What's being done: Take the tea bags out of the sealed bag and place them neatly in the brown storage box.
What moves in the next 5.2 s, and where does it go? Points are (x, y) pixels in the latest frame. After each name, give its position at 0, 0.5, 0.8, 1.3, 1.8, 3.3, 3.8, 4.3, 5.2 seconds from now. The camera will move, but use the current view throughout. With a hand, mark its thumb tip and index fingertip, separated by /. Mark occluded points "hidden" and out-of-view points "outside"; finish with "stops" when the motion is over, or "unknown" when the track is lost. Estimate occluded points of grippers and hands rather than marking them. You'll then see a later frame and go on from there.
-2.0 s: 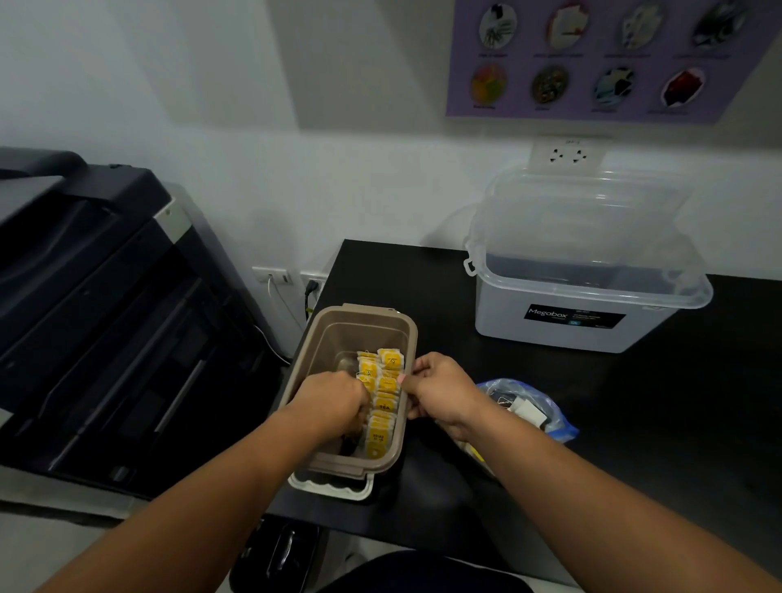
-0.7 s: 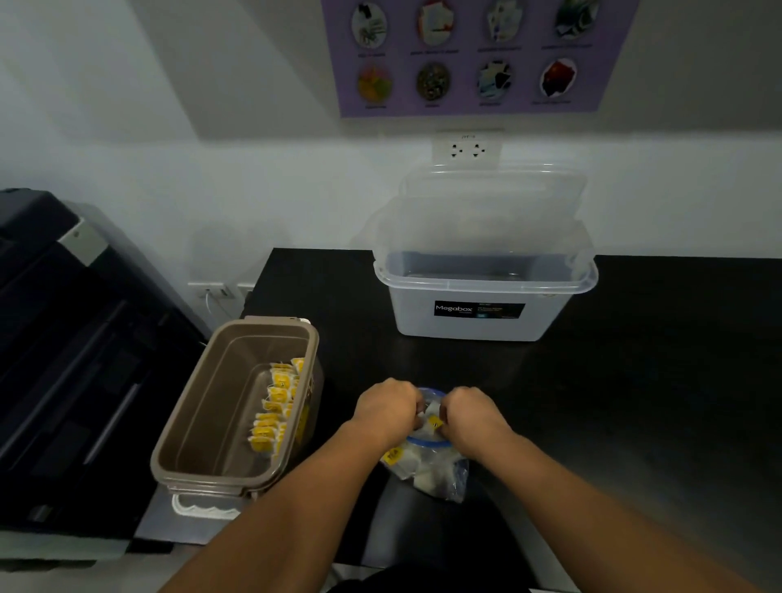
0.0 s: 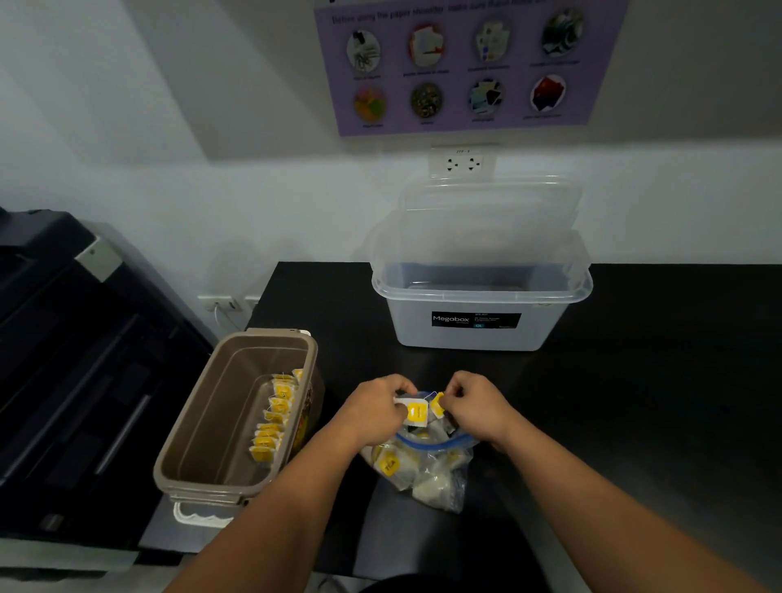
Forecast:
tea bag with yellow tag: (414, 412) (419, 424) (413, 413) (401, 397) (399, 394) hidden hidden hidden hidden
tea bag with yellow tag: (439, 406) (441, 417) (448, 411) (448, 419) (444, 413) (278, 372) (265, 405) (229, 458) (255, 467)
left hand: (402, 406)/(417, 394) (424, 428)/(422, 419) (412, 417)/(411, 409) (404, 398)/(404, 399) (398, 396)/(408, 385) (250, 449)/(253, 450) (259, 435)/(263, 429) (208, 370)/(207, 347) (209, 374)/(209, 352)
right hand: (446, 401)/(448, 403) (448, 411)/(445, 407) (455, 417)/(433, 398) (446, 422)/(442, 421) (448, 412)/(430, 406) (274, 368)/(271, 364) (264, 401)/(259, 396) (228, 454)/(219, 449) (253, 449)/(260, 439)

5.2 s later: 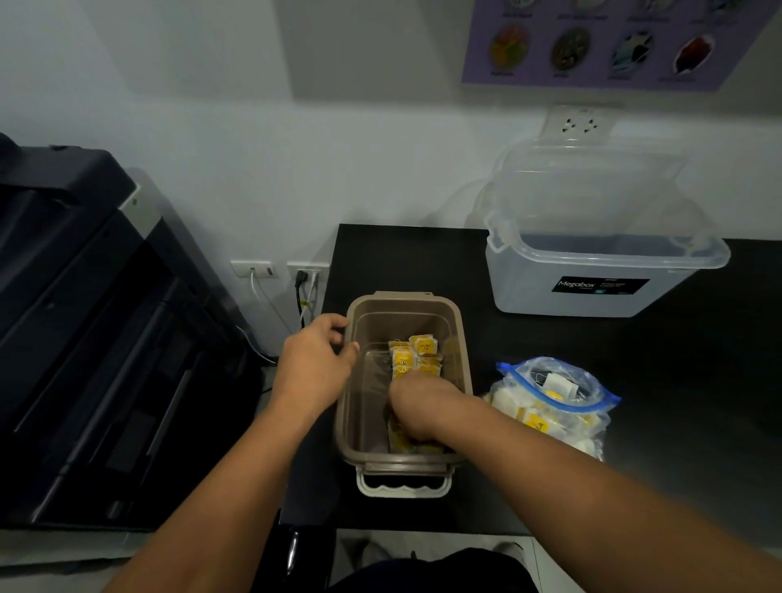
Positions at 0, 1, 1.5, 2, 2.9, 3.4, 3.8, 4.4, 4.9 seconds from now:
clear zip bag with blue seal: (553, 406) (553, 406) (568, 424) (575, 420) (566, 402) stops
tea bag with yellow tag: hidden hidden hidden (579, 367) (585, 346) (577, 321) (519, 276) (412, 413) (412, 415)
tea bag with yellow tag: hidden hidden hidden hidden (580, 361) (577, 340) (552, 311) (468, 315) (465, 323)
left hand: (354, 340)/(345, 316) (571, 362)/(571, 355) (558, 395)/(541, 378) (562, 371)/(563, 369) (558, 333)/(565, 331) (566, 335)/(551, 308) (493, 293)/(488, 284) (398, 405)/(398, 407) (400, 420)/(397, 419)
right hand: (406, 417)/(402, 408) (581, 361)/(584, 356) (581, 394)/(578, 379) (574, 392)/(564, 368) (583, 368)/(568, 352) (569, 339)/(571, 333) (548, 304)/(543, 298) (465, 309)/(462, 299) (463, 324)/(459, 312)

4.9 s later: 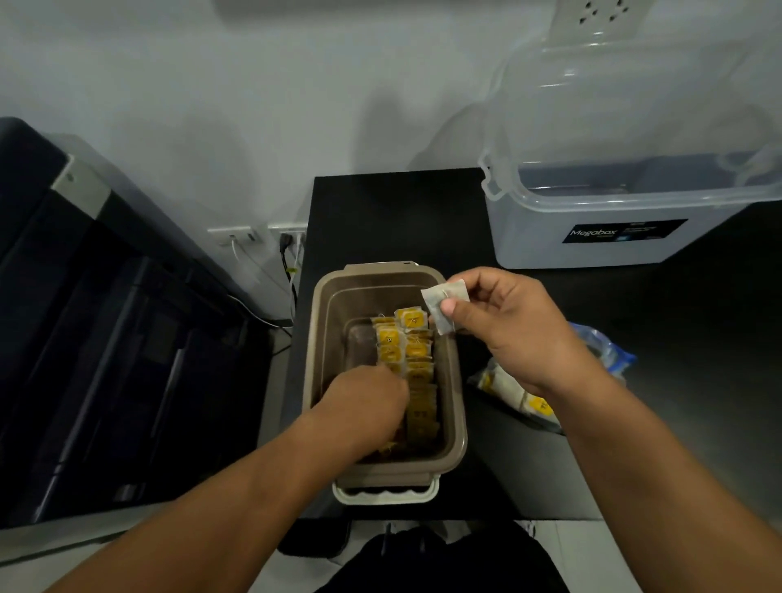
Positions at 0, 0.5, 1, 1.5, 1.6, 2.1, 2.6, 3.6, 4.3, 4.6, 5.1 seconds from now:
clear zip bag with blue seal: (538, 394) (538, 394) (538, 394) (538, 394) (538, 394) (538, 394) (538, 394) (538, 394) (584, 408) (569, 403) (558, 393)
tea bag with yellow tag: (446, 306) (411, 347) (415, 427) (418, 431) (419, 432) (423, 436) hidden hidden hidden hidden hidden
tea bag with yellow tag: hidden hidden hidden hidden hidden hidden hidden hidden (575, 365) (561, 337) (568, 310)
left hand: (384, 410)/(382, 407) (403, 343)/(405, 321) (416, 423)/(413, 421) (417, 419)/(423, 402) (419, 407)/(427, 400) (419, 430)/(419, 421) (410, 408)/(411, 395) (576, 333)/(580, 334) (575, 374)/(565, 373) (556, 347)/(561, 343) (558, 310)/(563, 311)
right hand: (444, 306)/(437, 293) (400, 344)/(400, 338) (428, 338)/(436, 296) (447, 343)/(448, 312) (447, 340)/(448, 311) (445, 333)/(447, 309) (445, 335)/(448, 310) (603, 335)/(586, 326) (594, 371)/(575, 350) (585, 361)/(553, 343) (578, 364)/(558, 342)

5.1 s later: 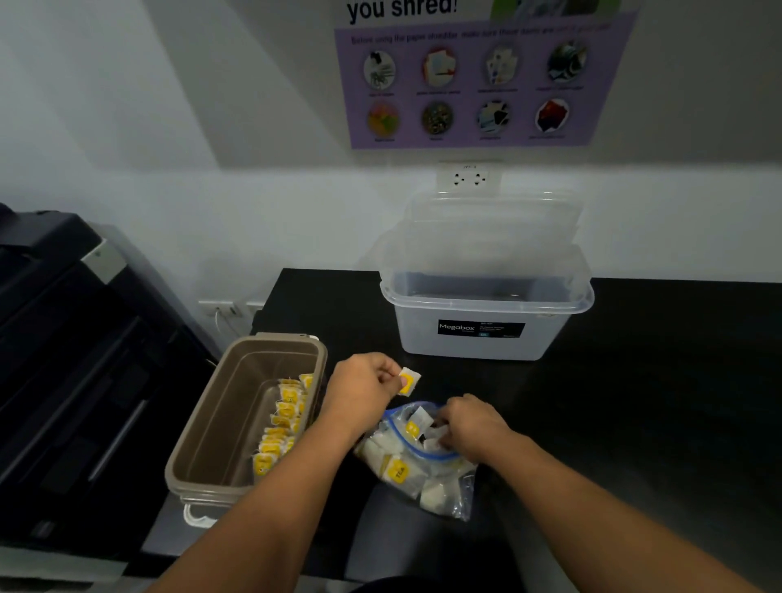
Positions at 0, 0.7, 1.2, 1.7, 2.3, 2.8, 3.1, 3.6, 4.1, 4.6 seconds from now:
clear zip bag with blue seal: (418, 462) (397, 442) (397, 442) (397, 442) (397, 442) (397, 442) (397, 442) (397, 442) (397, 442) (433, 472)
tea bag with yellow tag: (407, 381) (271, 365) hidden hidden (269, 383) stops
tea bag with yellow tag: (437, 433) (421, 368) (376, 368) (341, 352) (245, 368) (254, 380) (258, 386) (265, 395) stops
left hand: (402, 382)/(401, 381) (263, 351)/(267, 355) (266, 376)/(268, 374) (261, 364)/(267, 363) (227, 357)/(224, 349) (226, 359)/(225, 348) (226, 358)/(223, 349) (236, 328)/(234, 310) (396, 367)/(397, 356) (416, 431)/(413, 419)
right hand: (442, 439)/(435, 419) (407, 378)/(410, 379) (375, 347)/(376, 366) (341, 355)/(334, 338) (246, 370)/(248, 369) (268, 393)/(270, 387) (276, 386)/(274, 384) (254, 351)/(250, 345) (422, 372)/(417, 363) (436, 457)/(445, 434)

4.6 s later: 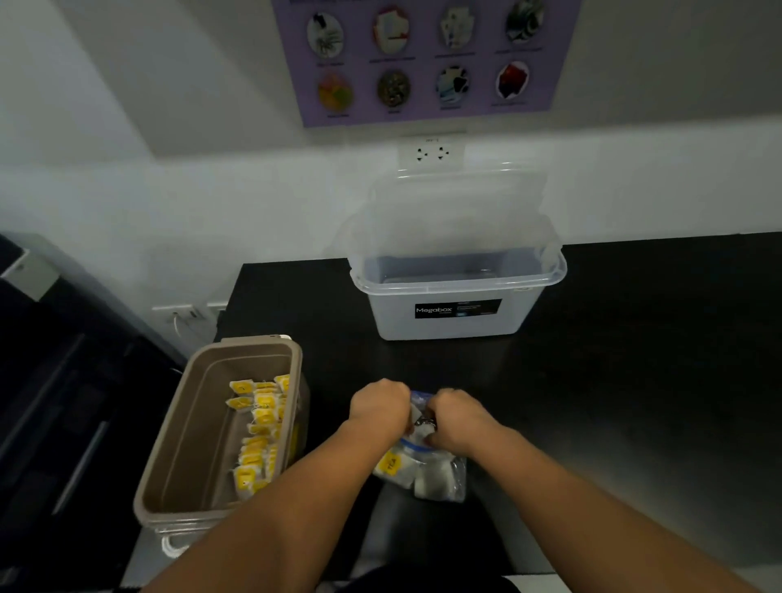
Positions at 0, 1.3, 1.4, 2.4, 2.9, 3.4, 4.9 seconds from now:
clear zip bag with blue seal: (424, 459) (411, 458) (411, 457) (399, 439) stops
tea bag with yellow tag: hidden (388, 383) (380, 378) (230, 390) (243, 407) stops
tea bag with yellow tag: hidden hidden hidden (425, 412) (424, 416) (425, 412) (400, 369)
left hand: (403, 420)/(398, 407) (389, 369)/(394, 370) (384, 365)/(390, 362) (227, 378)/(228, 377) (236, 380)/(241, 380) (249, 364)/(248, 361) (384, 364)/(389, 351)
right hand: (426, 442)/(432, 418) (439, 440)/(434, 411) (440, 443)/(435, 418) (436, 401)/(428, 402) (441, 419)/(429, 411) (435, 412)/(430, 410) (390, 364)/(384, 357)

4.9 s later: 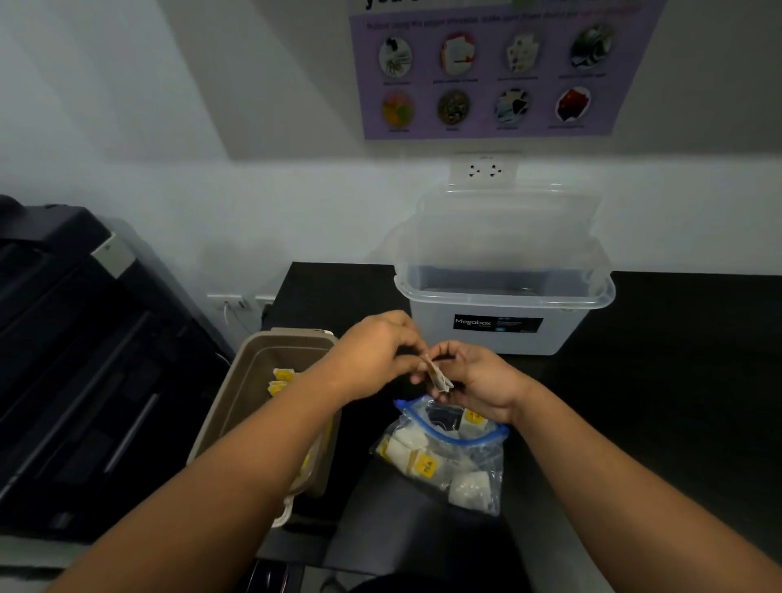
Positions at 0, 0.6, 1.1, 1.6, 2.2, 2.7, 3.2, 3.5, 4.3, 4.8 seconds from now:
clear zip bag with blue seal: (444, 455) (444, 455) (444, 455) (444, 455) (444, 455) (444, 455) (444, 455) (444, 455) (445, 450) (445, 433)
tea bag with yellow tag: (437, 374) (315, 355) (257, 408) (267, 408) (237, 408) hidden hidden hidden hidden hidden
tea bag with yellow tag: (474, 419) (472, 417) (464, 417) (435, 388) (253, 408) (267, 411) (266, 405) (273, 407) stops
left hand: (422, 368)/(427, 356) (316, 353)/(319, 345) (261, 390)/(258, 396) (280, 375)/(287, 374) (253, 348)/(251, 345) (245, 359)/(240, 350) (246, 361)/(239, 352) (234, 346)/(230, 333) (432, 454)/(446, 421) (429, 443)/(424, 441)
right hand: (427, 369)/(421, 361) (481, 421)/(478, 391) (481, 418)/(480, 403) (450, 389)/(446, 376) (262, 406)/(255, 401) (273, 408)/(281, 400) (283, 402)/(284, 396) (272, 372)/(270, 365) (447, 497)/(455, 437) (475, 476)/(473, 461)

